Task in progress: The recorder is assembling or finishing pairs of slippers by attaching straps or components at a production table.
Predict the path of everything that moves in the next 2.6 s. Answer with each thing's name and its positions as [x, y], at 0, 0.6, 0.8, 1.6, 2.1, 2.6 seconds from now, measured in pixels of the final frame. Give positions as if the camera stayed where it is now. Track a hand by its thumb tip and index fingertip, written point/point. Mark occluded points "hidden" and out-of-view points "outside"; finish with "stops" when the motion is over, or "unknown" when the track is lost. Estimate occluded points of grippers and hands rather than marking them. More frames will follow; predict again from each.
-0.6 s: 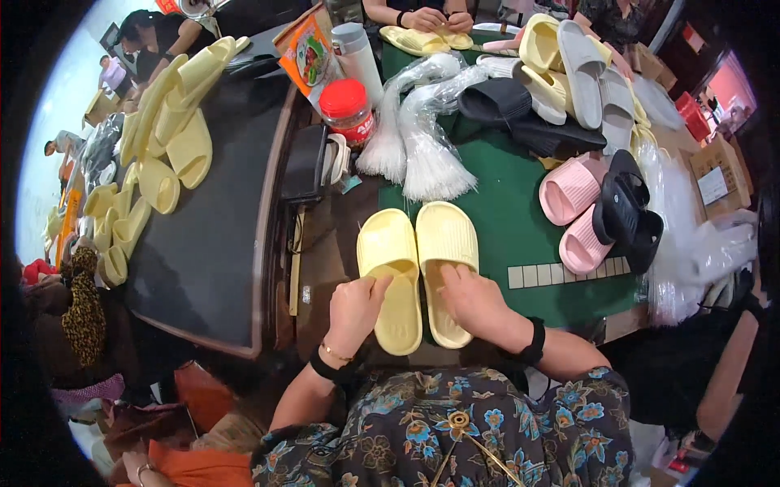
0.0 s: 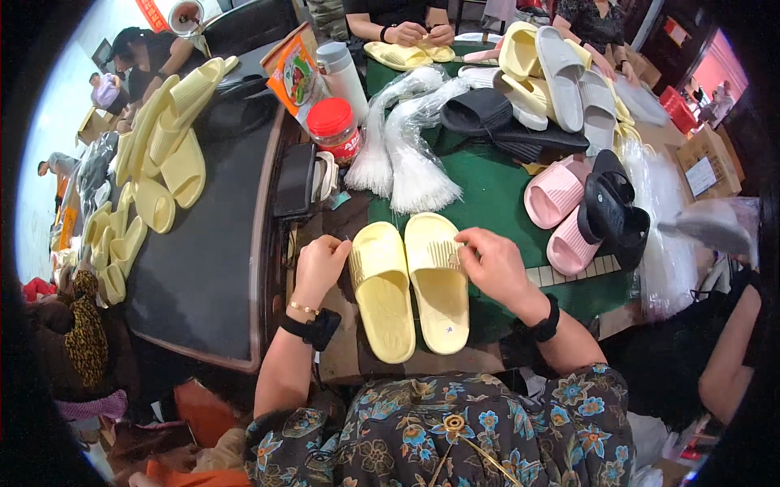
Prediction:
pale yellow slide slipper: [383, 290] [383, 290] [383, 290] [374, 313] stops
pale yellow slide slipper: [438, 282] [435, 280] [435, 278] [440, 288] [445, 297] [445, 297]
left hand: [347, 243]/[339, 247] [353, 236]/[349, 236] [368, 231]/[364, 231] [402, 234]/[398, 231] [406, 228]/[403, 226] [390, 233]/[388, 234]
right hand: [461, 255]/[458, 243] [434, 301]/[431, 286] [430, 297]/[428, 281] [432, 306]/[426, 282] [443, 285]/[439, 272] [397, 235]/[396, 227]

